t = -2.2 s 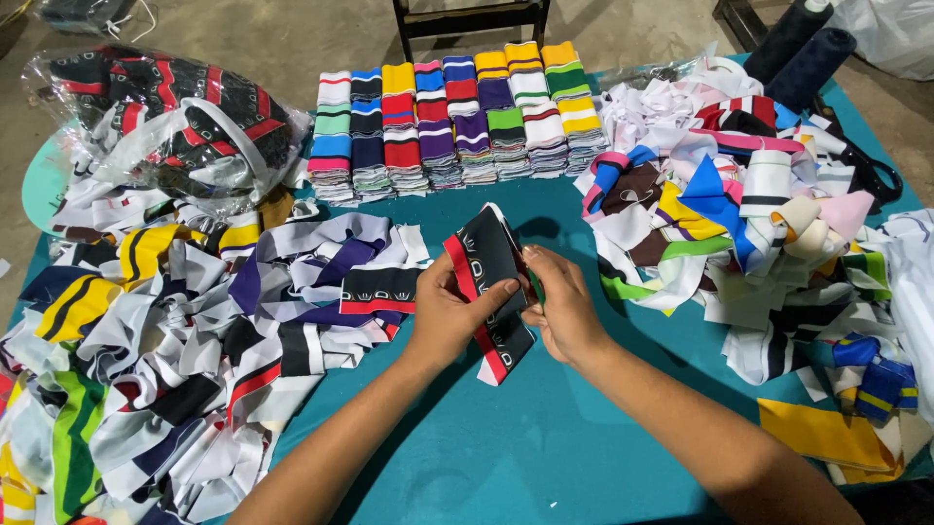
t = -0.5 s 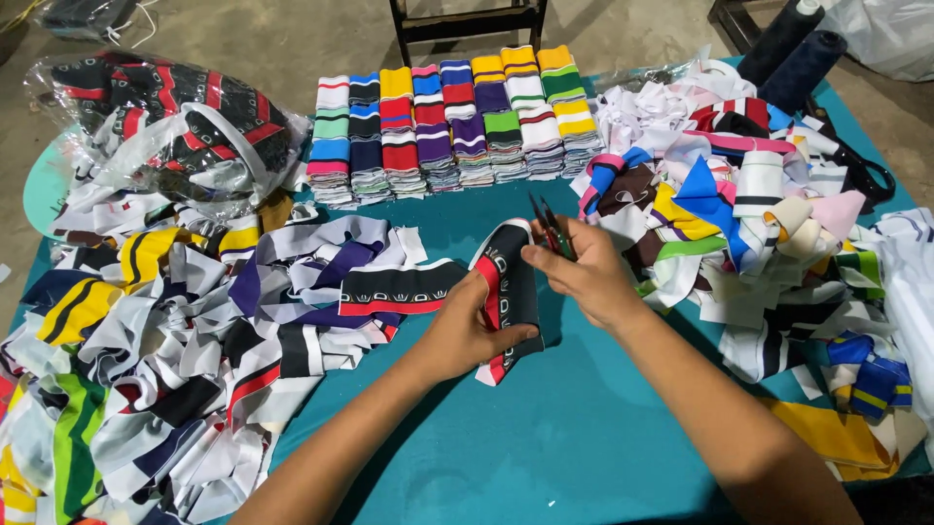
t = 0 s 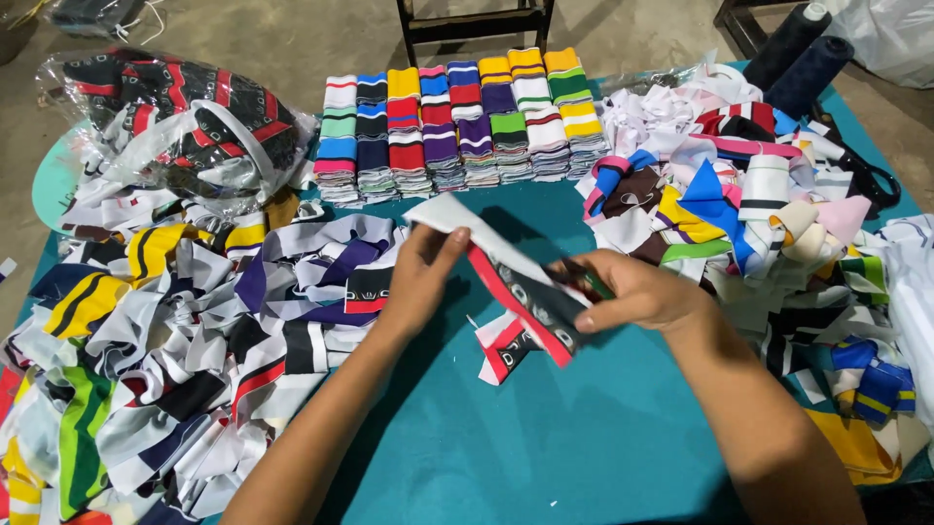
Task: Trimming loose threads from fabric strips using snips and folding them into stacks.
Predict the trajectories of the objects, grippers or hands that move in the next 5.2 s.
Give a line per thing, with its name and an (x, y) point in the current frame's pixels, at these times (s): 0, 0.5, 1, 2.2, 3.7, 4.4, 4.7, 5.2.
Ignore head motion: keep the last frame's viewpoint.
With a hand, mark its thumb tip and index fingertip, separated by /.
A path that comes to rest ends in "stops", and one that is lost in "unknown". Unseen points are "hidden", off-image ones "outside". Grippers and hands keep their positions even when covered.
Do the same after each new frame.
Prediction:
black and red patterned fabric strip: (514, 284) (578, 296) (597, 253) (449, 262) (458, 252) (472, 241) stops
thread snips with red and green handles: (579, 279) (706, 234) (862, 179) (541, 187) (524, 253) stops
left hand: (463, 233)/(457, 210) (424, 212)/(398, 218) (370, 295)/(377, 319) (434, 189)/(444, 186) (468, 245)/(461, 241) (504, 251)/(483, 226) (507, 246)/(485, 225) (512, 248)/(490, 223)
right hand: (558, 330)/(555, 311) (672, 310)/(667, 314) (821, 221)/(787, 234) (516, 215)/(513, 203) (533, 241)/(512, 262) (525, 246)/(518, 286) stops

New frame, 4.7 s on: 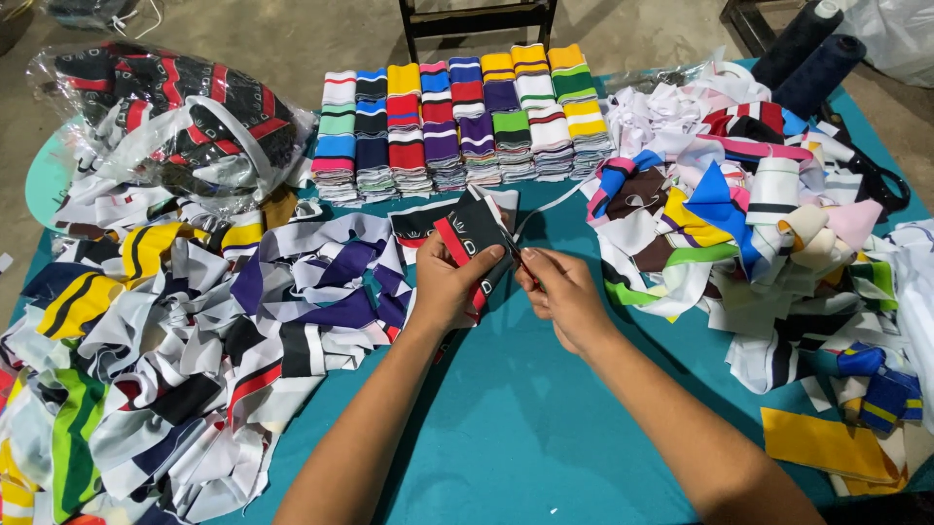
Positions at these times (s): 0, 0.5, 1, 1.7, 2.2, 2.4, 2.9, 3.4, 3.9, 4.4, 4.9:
black and red patterned fabric strip: (473, 241) (474, 242) (474, 241) (480, 243) (486, 242) (487, 242) (483, 243) (482, 243) (490, 244) stops
thread snips with red and green handles: (518, 257) (518, 257) (522, 260) (527, 266) (531, 267) (531, 267) (528, 265) (528, 265) (534, 266) (535, 268) (542, 269)
left hand: (506, 248)/(485, 226) (512, 250)/(490, 224) (511, 248)/(489, 221) (527, 255)/(503, 221) (528, 263)/(505, 226) (533, 263)/(510, 225) (522, 261)/(494, 228) (523, 257)/(494, 224) (536, 265)/(507, 226) (540, 264)/(510, 224) (535, 277)/(509, 234)
right hand: (525, 249)/(519, 284) (525, 249)/(521, 284) (526, 247)/(526, 285) (527, 250)/(511, 266) (531, 242)/(527, 271) (529, 242)/(529, 272) (529, 243)/(525, 272) (528, 243)/(524, 269) (533, 242)/(533, 277) (534, 242)/(532, 268) (538, 241)/(539, 267)

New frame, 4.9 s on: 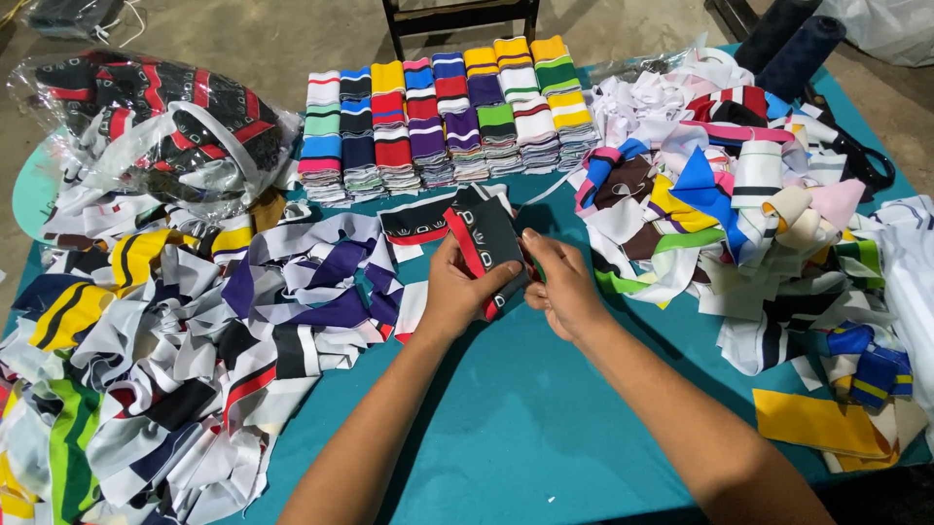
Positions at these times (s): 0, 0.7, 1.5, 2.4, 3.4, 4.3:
left hand: (522, 269)/(495, 228) (525, 269)/(498, 227) (536, 277)/(509, 222) (474, 234)/(414, 183) (499, 248)/(457, 193) (507, 253)/(461, 194)

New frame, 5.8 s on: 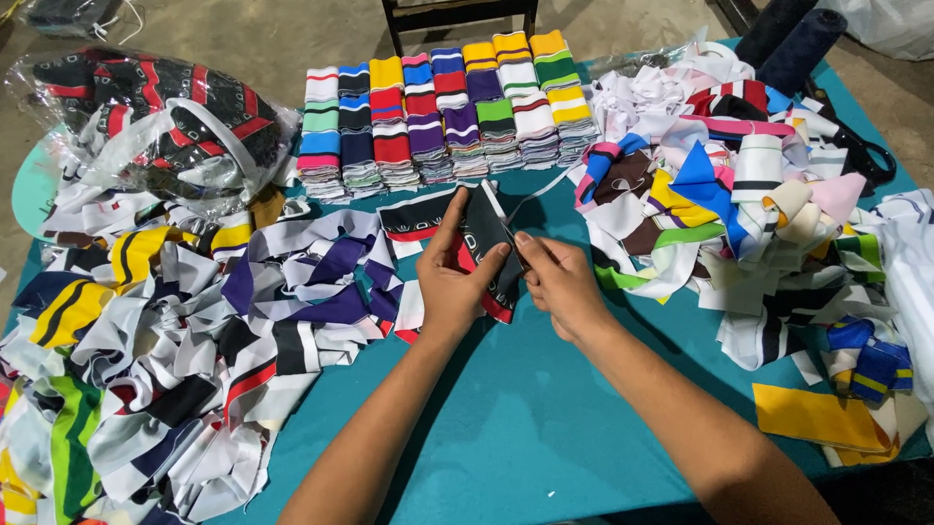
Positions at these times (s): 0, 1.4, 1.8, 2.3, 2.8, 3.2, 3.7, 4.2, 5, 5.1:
black and red patterned fabric strip: (477, 241) (453, 247) (446, 245) (450, 240) (454, 237) (463, 235) stops
thread snips with red and green handles: (520, 255) (511, 252) (520, 241) (506, 240) (501, 252) (506, 253) (506, 251) (509, 255) stops
left hand: (504, 248)/(455, 189) (474, 235)/(443, 191) (454, 225)/(450, 198) (467, 232)/(446, 186) (480, 237)/(445, 184) (494, 244)/(460, 190) stops
right hand: (518, 233)/(524, 272) (509, 258)/(515, 246) (520, 250)/(521, 242) (523, 235)/(501, 243) (507, 239)/(506, 288) (504, 232)/(509, 277) (506, 232)/(517, 279) (505, 234)/(504, 272) (506, 233)/(513, 275) (508, 231)/(518, 272)

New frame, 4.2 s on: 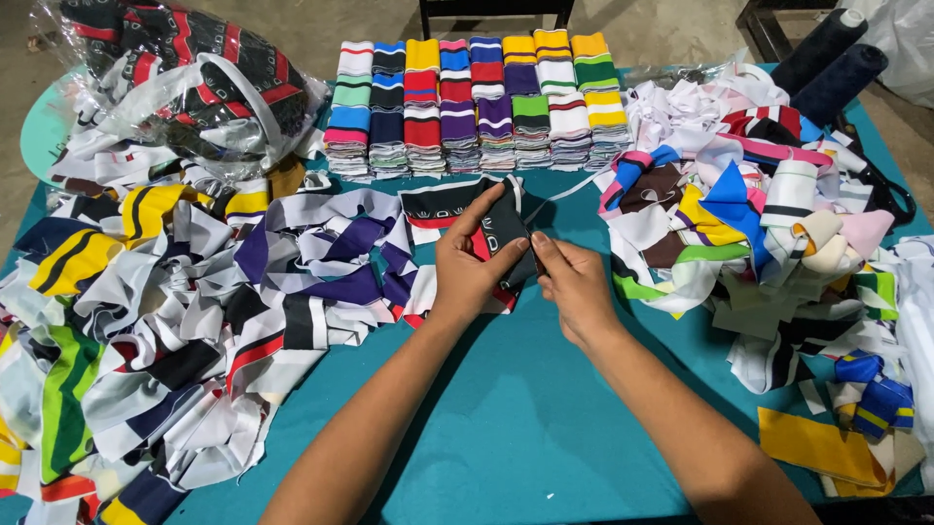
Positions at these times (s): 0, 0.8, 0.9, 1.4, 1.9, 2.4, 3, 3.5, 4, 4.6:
left hand: (525, 242)/(495, 182) (529, 244)/(495, 181) (524, 244)/(491, 181) (526, 245)/(489, 180) (520, 240)/(484, 176) (535, 254)/(504, 183) (530, 248)/(496, 178) (537, 252)/(503, 183) (534, 250)/(499, 179) (542, 257)/(508, 184)
right hand: (534, 232)/(529, 271) (535, 232)/(538, 274) (538, 230)/(544, 272) (533, 231)/(537, 266) (536, 237)/(531, 273) (542, 230)/(550, 270) (545, 228)/(545, 267) (544, 226)/(542, 261) stops

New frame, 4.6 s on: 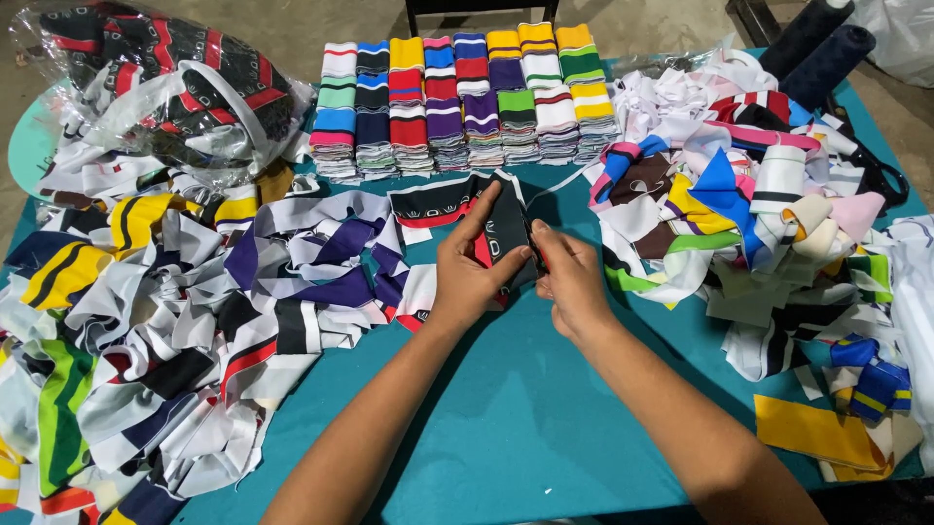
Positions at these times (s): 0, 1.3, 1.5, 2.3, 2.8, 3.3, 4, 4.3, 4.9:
black and red patterned fabric strip: (499, 230) (506, 234) (503, 232) (501, 232) (470, 230) (459, 240) (499, 238) (501, 233) (495, 238)
thread snips with red and green handles: (536, 251) (540, 249) (543, 249) (562, 239) (600, 213) (600, 218) (571, 227) (569, 236) (554, 240)
left hand: (529, 252)/(493, 181) (536, 259)/(503, 185) (534, 256)/(499, 182) (530, 252)/(491, 177) (483, 210)/(427, 158) (479, 214)/(483, 187) (505, 226)/(493, 221) (509, 231)/(507, 275) (518, 231)/(494, 245)
right hand: (535, 220)/(534, 254) (534, 213)/(529, 245) (540, 215)/(535, 243) (574, 205)/(539, 229) (573, 212)/(570, 221) (575, 210)/(569, 222) (536, 236)/(547, 249) (534, 243)/(539, 243) (525, 250)/(537, 261)

